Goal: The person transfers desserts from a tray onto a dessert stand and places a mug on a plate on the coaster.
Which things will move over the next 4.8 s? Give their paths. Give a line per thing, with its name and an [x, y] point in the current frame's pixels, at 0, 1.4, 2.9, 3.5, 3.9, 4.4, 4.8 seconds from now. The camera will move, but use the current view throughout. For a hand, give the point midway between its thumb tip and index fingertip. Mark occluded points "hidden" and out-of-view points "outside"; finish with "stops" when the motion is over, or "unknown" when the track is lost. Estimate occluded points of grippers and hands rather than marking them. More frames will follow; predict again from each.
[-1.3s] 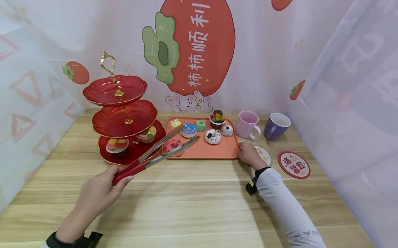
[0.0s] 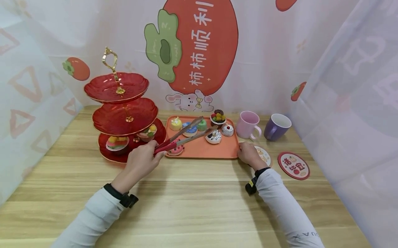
red-handled metal tongs: [179, 140] [191, 132] stops
left hand: [157, 153] [173, 142] [178, 139] [177, 139] [177, 139] [175, 140] [171, 143]

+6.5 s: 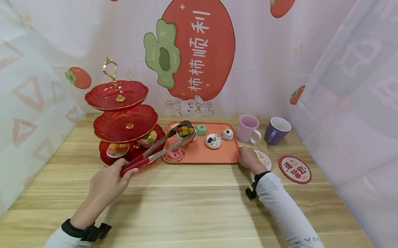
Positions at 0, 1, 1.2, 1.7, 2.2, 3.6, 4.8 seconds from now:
red-handled metal tongs: [152, 154] [127, 163] [121, 165] [106, 172] [98, 177] [97, 181] [95, 182]
chocolate fruit cupcake: [185, 131] [165, 136] [160, 139] [148, 144] [141, 149] stops
left hand: [129, 170] [102, 183] [96, 186] [78, 195] [70, 202] [65, 205] [62, 206]

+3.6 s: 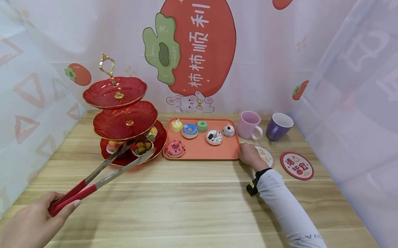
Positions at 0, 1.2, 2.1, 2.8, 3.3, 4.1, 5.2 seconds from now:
red-handled metal tongs: [97, 178] [96, 179] [113, 168] [136, 158] [147, 152] [156, 148] [159, 147]
left hand: [66, 201] [63, 203] [87, 190] [113, 174] [125, 168] [137, 161] [139, 160]

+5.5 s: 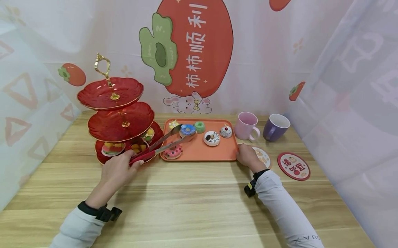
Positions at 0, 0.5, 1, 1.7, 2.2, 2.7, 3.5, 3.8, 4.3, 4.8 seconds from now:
red-handled metal tongs: [155, 148] [152, 148] [151, 149] [143, 146] [133, 143] [118, 137] [107, 139] [107, 141] [110, 145] [110, 145]
blue frosted donut: [188, 130] [188, 127] [190, 125] [184, 120] [177, 112] [160, 105] [144, 106] [143, 108] [142, 113] [142, 114]
left hand: [135, 161] [131, 164] [129, 165] [119, 163] [108, 161] [93, 159] [82, 163] [81, 165] [85, 170] [84, 169]

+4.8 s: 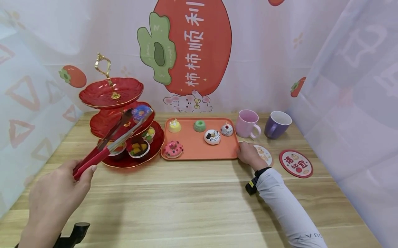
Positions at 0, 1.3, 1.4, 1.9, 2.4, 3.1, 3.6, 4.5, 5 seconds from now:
red-handled metal tongs: [109, 145] [112, 140] [113, 140] [127, 144] [152, 149] [165, 152] [173, 153] [180, 152] [180, 151]
left hand: [84, 169] [87, 166] [89, 165] [104, 164] [130, 164] [142, 165] [151, 165] [160, 164] [161, 163]

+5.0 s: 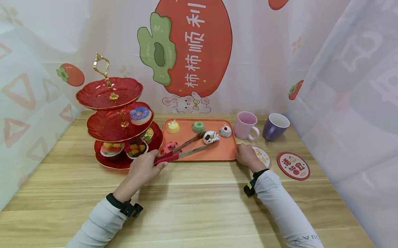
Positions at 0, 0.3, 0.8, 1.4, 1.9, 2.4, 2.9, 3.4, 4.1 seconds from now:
red-handled metal tongs: [179, 152] [179, 152] [179, 153] [176, 152] [167, 152] [156, 153] [142, 154] [128, 152] [105, 153]
white donut with chocolate drizzle: [211, 138] [210, 138] [211, 139] [211, 137] [203, 134] [196, 132] [185, 129] [175, 122] [158, 117]
left hand: [160, 164] [160, 164] [159, 164] [156, 165] [145, 166] [133, 168] [118, 169] [103, 170] [77, 176]

